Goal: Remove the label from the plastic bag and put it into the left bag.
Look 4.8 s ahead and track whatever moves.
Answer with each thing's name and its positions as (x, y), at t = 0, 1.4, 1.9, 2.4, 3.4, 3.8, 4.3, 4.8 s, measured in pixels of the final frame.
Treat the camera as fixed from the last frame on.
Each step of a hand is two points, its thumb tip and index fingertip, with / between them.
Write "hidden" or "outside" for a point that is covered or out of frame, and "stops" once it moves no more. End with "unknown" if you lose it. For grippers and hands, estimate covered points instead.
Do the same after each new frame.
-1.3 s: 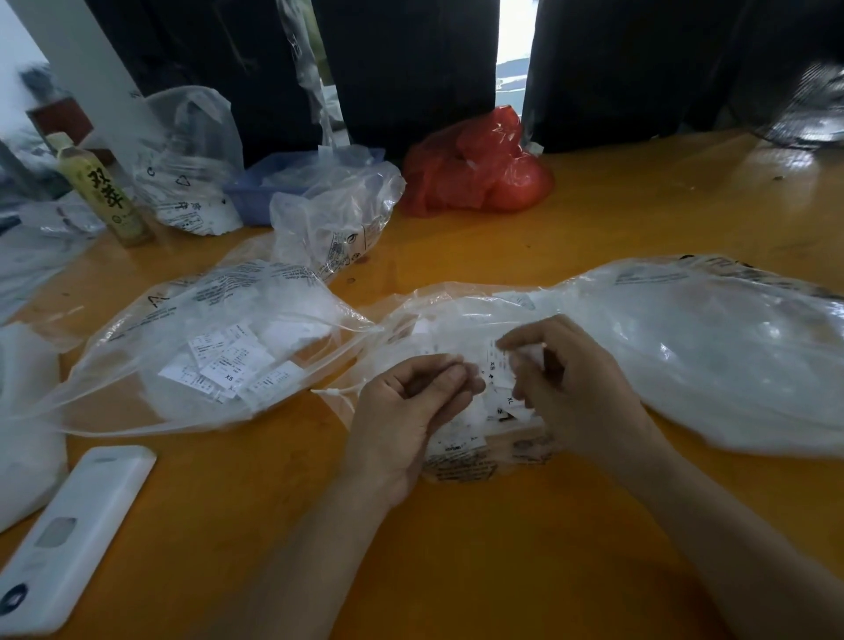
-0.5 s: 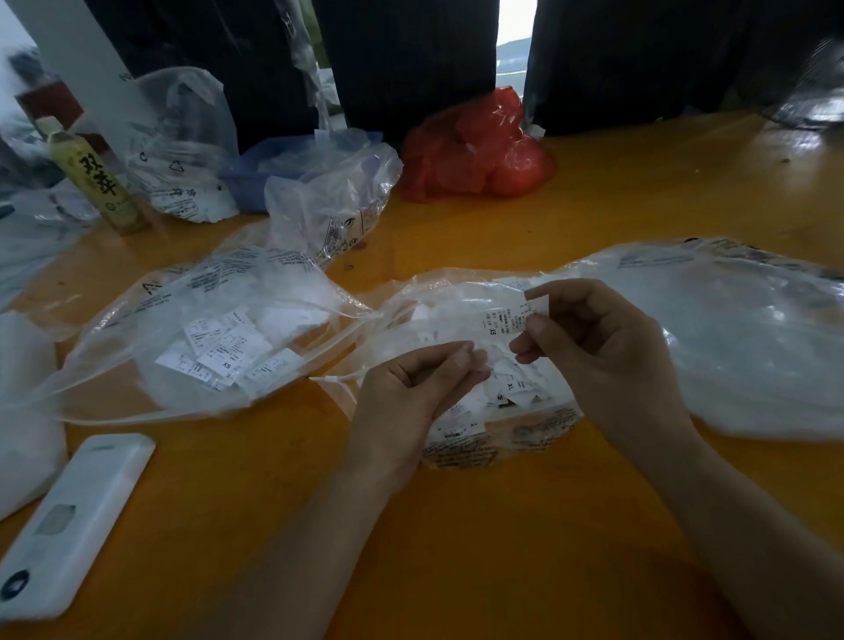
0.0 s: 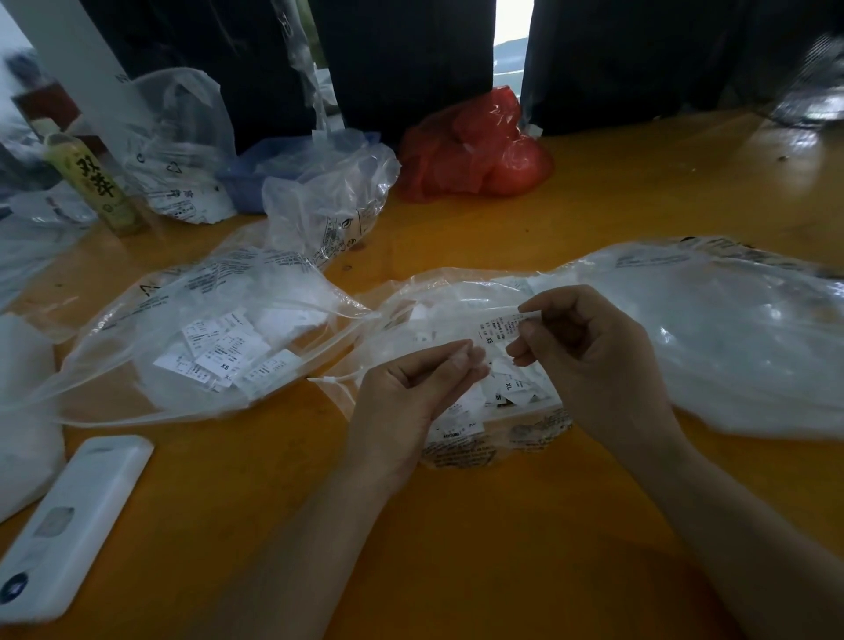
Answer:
white printed label: (509, 329) (479, 355) (309, 328) (284, 339) (230, 363) stops
small clear plastic pouch: (468, 356) (476, 358) (310, 328) hidden hidden hidden hidden hidden
small clear plastic pouch: hidden hidden hidden hidden (487, 346) (481, 356) (475, 356) (419, 331)
left hand: (468, 352)/(473, 340) (462, 360)/(454, 322) (276, 326)/(293, 312) (254, 336)/(223, 326) (479, 350)/(485, 342) (483, 356)/(480, 362) (469, 357)/(466, 353) (417, 338)/(413, 325)
right hand: (527, 325)/(525, 308) (507, 338)/(511, 327) (582, 298)/(577, 292) (695, 333)/(675, 337) (509, 329)/(498, 322) (497, 341)/(486, 328) (488, 357)/(481, 339) (498, 362)/(481, 340)

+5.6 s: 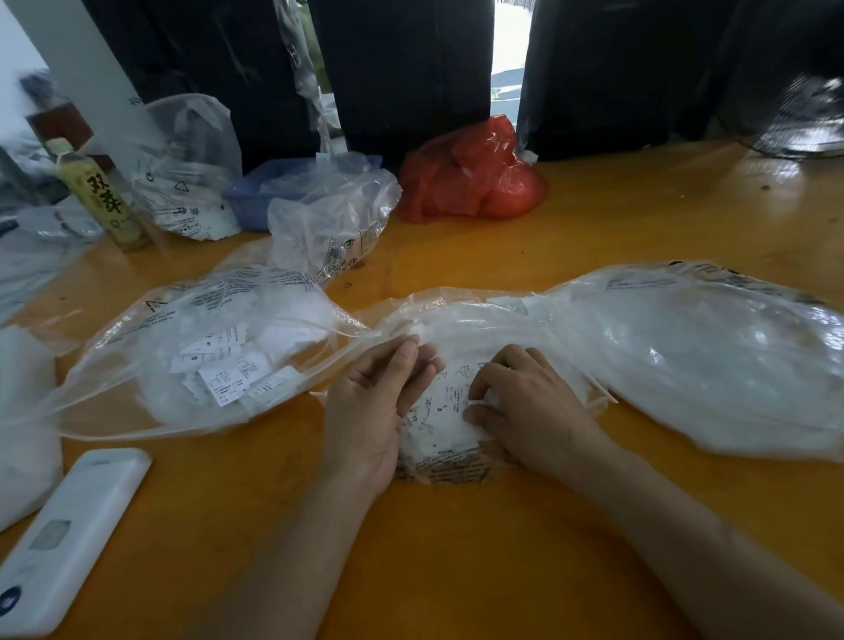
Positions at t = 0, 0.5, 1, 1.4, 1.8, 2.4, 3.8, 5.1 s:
white printed label: hidden (510, 345) (509, 338) (480, 369) (462, 385) (451, 362) (150, 387) (150, 387)
small clear plastic pouch: (419, 346) (440, 359) (461, 367) (464, 370) (462, 385) (451, 362) (150, 387) (150, 387)
small clear plastic pouch: hidden hidden hidden hidden hidden hidden (472, 370) (417, 356)
left hand: (411, 348)/(418, 336) (435, 362)/(440, 348) (452, 372)/(461, 350) (452, 370)/(461, 353) (453, 372)/(462, 353) (432, 366)/(428, 333) (476, 373)/(472, 354) (418, 350)/(422, 341)
right hand: (463, 408)/(467, 389) (525, 338)/(521, 320) (518, 338)/(513, 330) (499, 357)/(488, 348) (481, 370)/(481, 364) (502, 352)/(508, 339) (502, 350)/(480, 370) (481, 368)/(475, 364)

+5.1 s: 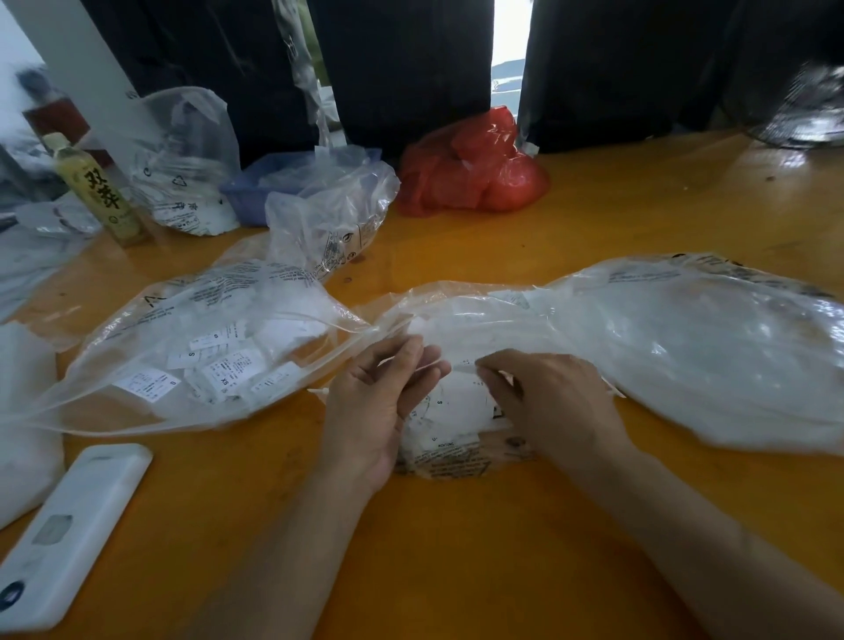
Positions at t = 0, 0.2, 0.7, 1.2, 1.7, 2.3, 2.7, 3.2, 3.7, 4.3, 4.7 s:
white printed label: hidden hidden (520, 326) (507, 344) (471, 373) (453, 372) (329, 359) (284, 363) (233, 367) stops
small clear plastic pouch: (417, 351) (433, 354) (455, 364) (466, 368) (464, 374) (453, 372) (329, 359) hidden hidden hidden hidden
left hand: (417, 344)/(421, 335) (429, 353)/(436, 342) (451, 358)/(459, 349) (453, 361)/(469, 354) (455, 367)/(462, 352) (458, 368)/(452, 336) (296, 342)/(322, 338) (260, 346)/(259, 341) (383, 337)/(401, 345) (485, 376)/(481, 354) (467, 372)/(480, 369)
right hand: (481, 362)/(475, 358) (508, 339)/(502, 345) (523, 330)/(522, 331) (508, 340)/(510, 330) (491, 361)/(474, 339) (483, 367)/(481, 352) (560, 309)/(556, 297) (665, 343)/(649, 316) (662, 310)/(669, 290) (505, 346)/(494, 344) (499, 335)/(482, 337)

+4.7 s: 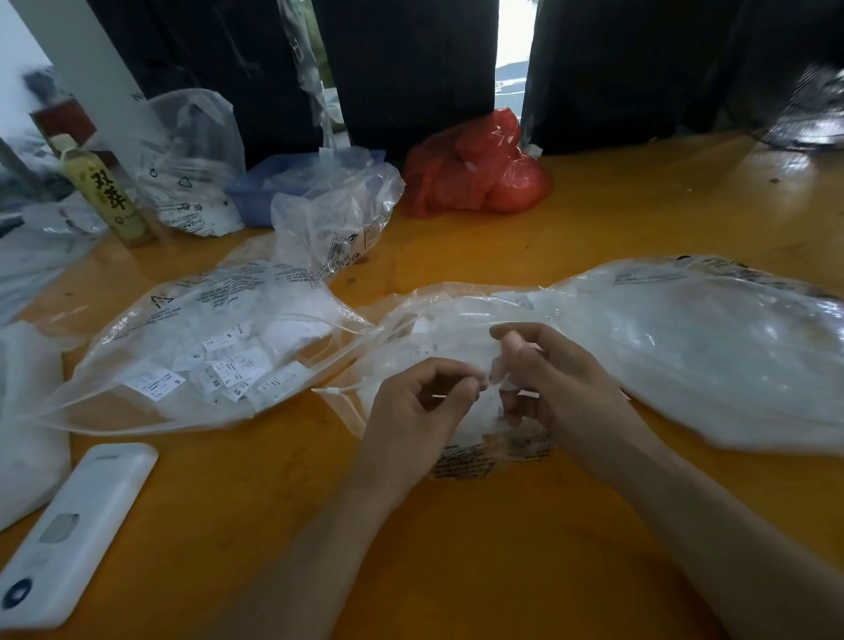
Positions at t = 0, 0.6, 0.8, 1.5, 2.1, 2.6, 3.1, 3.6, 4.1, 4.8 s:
small clear plastic pouch: (489, 379) (473, 365) (433, 356) (415, 353) (413, 350) (456, 370) (461, 371) (424, 360) (438, 361) (455, 372)
left hand: (472, 373)/(485, 370) (460, 359)/(470, 359) (436, 353)/(443, 350) (424, 357)/(422, 351) (423, 346)/(422, 335) (426, 361)/(461, 361) (448, 361)/(459, 352) (423, 356)/(421, 345) (436, 353)/(440, 346) (461, 368)/(466, 353)
right hand: (505, 336)/(487, 338) (489, 364)/(489, 367) (504, 349)/(495, 344) (666, 303)/(660, 334) (673, 311)/(665, 334) (467, 378)/(475, 351) (482, 369)/(482, 367) (465, 421)/(464, 367) (475, 378)/(472, 365) (500, 334)/(495, 404)

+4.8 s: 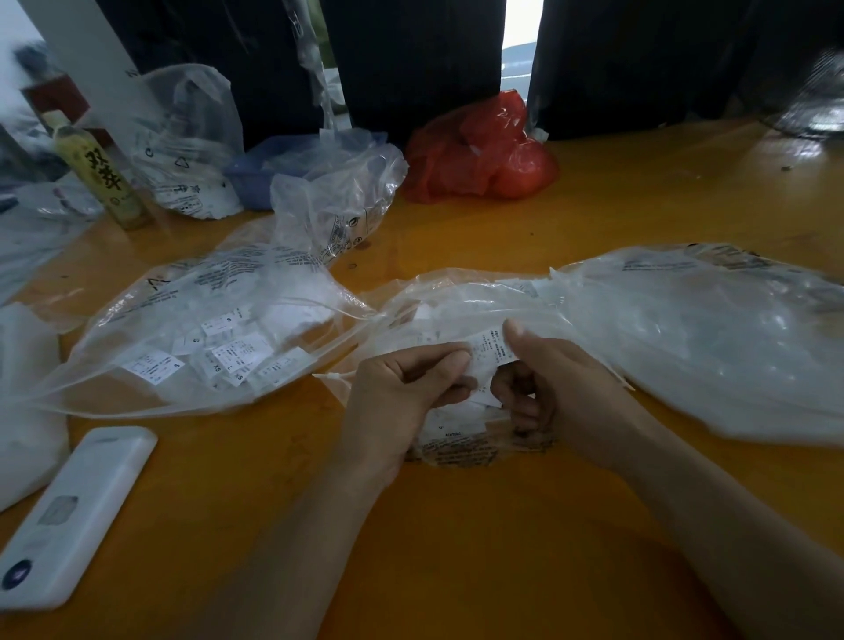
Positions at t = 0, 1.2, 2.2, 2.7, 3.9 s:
white printed label: (489, 348) (526, 335) (468, 362) (475, 356) hidden
left hand: (466, 355)/(470, 339) (467, 355)/(471, 341) (463, 358)/(460, 338) (469, 357)/(460, 332) (232, 350)/(230, 333)
right hand: (506, 321)/(499, 391) (515, 335)/(514, 324) (485, 355)/(475, 344) (496, 344)/(495, 341) (701, 330)/(683, 316)

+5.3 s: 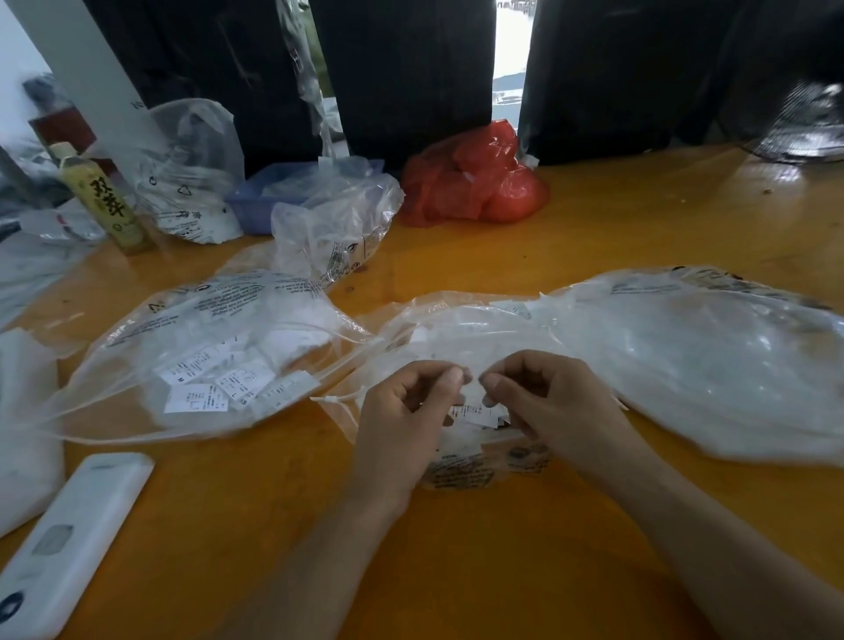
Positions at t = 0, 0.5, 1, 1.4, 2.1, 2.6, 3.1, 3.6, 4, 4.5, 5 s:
white printed label: hidden hidden (505, 361) (516, 343) (506, 360) (491, 379) (473, 406) (406, 340) (288, 372) (161, 407) (161, 407)
small clear plastic pouch: (472, 383) (422, 363) (441, 370) (452, 371) (471, 381) (480, 389) (473, 406) (406, 340) (288, 372) (161, 407) (161, 407)
left hand: (454, 367)/(469, 366) (430, 357)/(440, 355) (448, 366)/(441, 354) (448, 374)/(453, 356) (464, 381)/(470, 365) (473, 390)/(478, 368) (470, 384)/(476, 361) (379, 352)/(382, 327) (230, 371)/(223, 359) (284, 357)/(287, 356) (387, 352)/(397, 350)
right hand: (487, 374)/(486, 388) (470, 410)/(469, 384) (509, 362)/(508, 341) (525, 344)/(528, 327) (518, 355)/(510, 339) (496, 377)/(502, 343) (477, 394)/(478, 382) (508, 359)/(509, 352) (666, 316)/(651, 314) (702, 328)/(689, 353) (688, 364)/(678, 369)

